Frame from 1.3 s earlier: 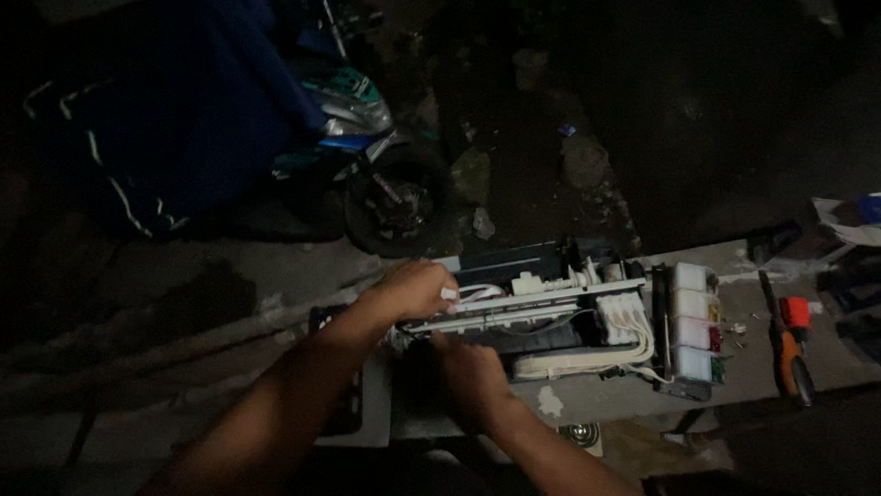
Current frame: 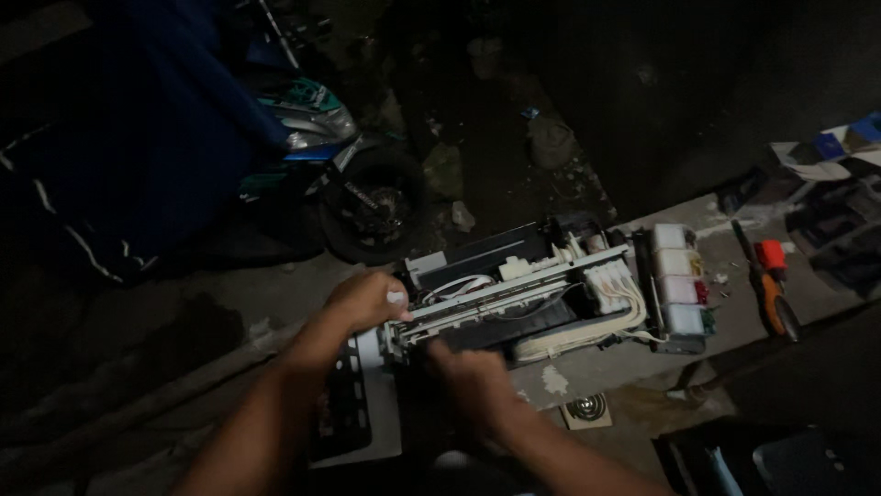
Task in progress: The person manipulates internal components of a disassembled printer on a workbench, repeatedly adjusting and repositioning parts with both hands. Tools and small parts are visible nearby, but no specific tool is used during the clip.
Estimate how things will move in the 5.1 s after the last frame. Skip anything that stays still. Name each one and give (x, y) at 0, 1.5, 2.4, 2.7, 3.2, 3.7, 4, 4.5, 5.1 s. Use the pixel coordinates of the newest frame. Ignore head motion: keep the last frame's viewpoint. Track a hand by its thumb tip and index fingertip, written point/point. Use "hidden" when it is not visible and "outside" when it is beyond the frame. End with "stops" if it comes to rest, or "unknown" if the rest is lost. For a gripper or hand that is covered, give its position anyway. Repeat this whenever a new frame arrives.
crumpled white tissue: (396, 296) (413, 284) (427, 299) (416, 306) (418, 306) (403, 308) (410, 306) (404, 305) (384, 329)
left hand: (408, 321)/(401, 312) (412, 295)/(416, 280) (422, 310)/(413, 302) (422, 318)/(412, 307) (411, 310)/(423, 304) (388, 328)/(405, 313) (399, 328)/(407, 316) (399, 329)/(412, 306) (378, 323)/(388, 311)
right hand: (445, 361)/(444, 343) (453, 349)/(461, 338) (468, 342)/(468, 324) (468, 341)/(471, 327) (472, 340)/(477, 323) (472, 336)/(478, 326) (490, 340)/(487, 320) (468, 354)/(473, 329) (483, 352)/(487, 335)

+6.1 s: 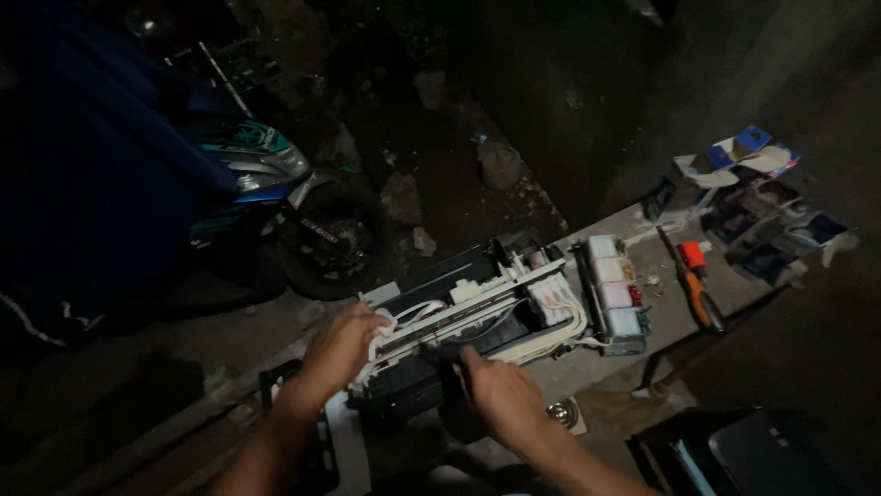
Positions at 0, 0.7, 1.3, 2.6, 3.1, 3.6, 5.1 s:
crumpled white tissue: (383, 320) (360, 330) (349, 343) stops
left hand: (380, 330)/(392, 325) (335, 331)/(362, 322) (360, 348)/(349, 348) (365, 348)/(352, 344) (363, 356)/(351, 347) stops
right hand: (459, 369)/(469, 362) (420, 389)/(413, 365) (425, 406)/(408, 377) (431, 360)/(433, 362) (389, 373)/(391, 364) (436, 382)/(412, 364) (451, 365)/(456, 366)

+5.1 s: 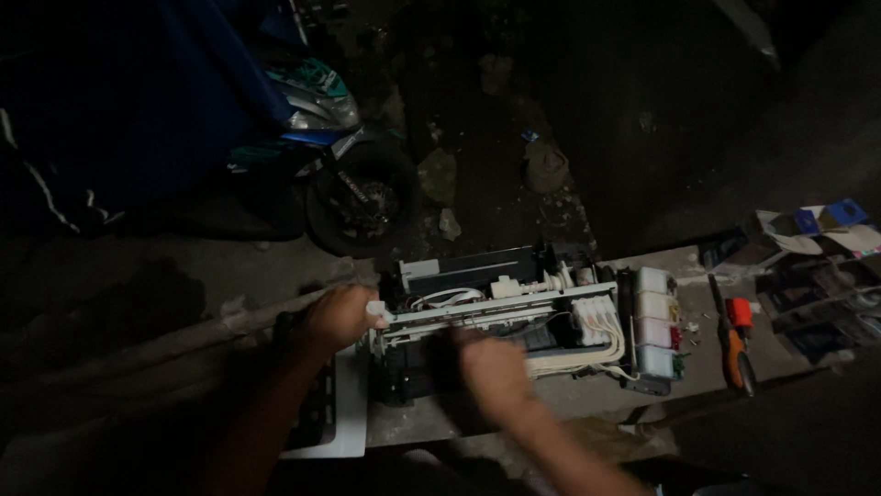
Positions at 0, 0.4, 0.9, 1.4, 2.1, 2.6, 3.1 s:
right hand: (471, 356)/(475, 359) (453, 360)/(450, 358) (470, 342)/(473, 346) (475, 363)/(461, 330) (473, 374)/(466, 365) (484, 357)/(480, 346) (459, 364)/(447, 332)

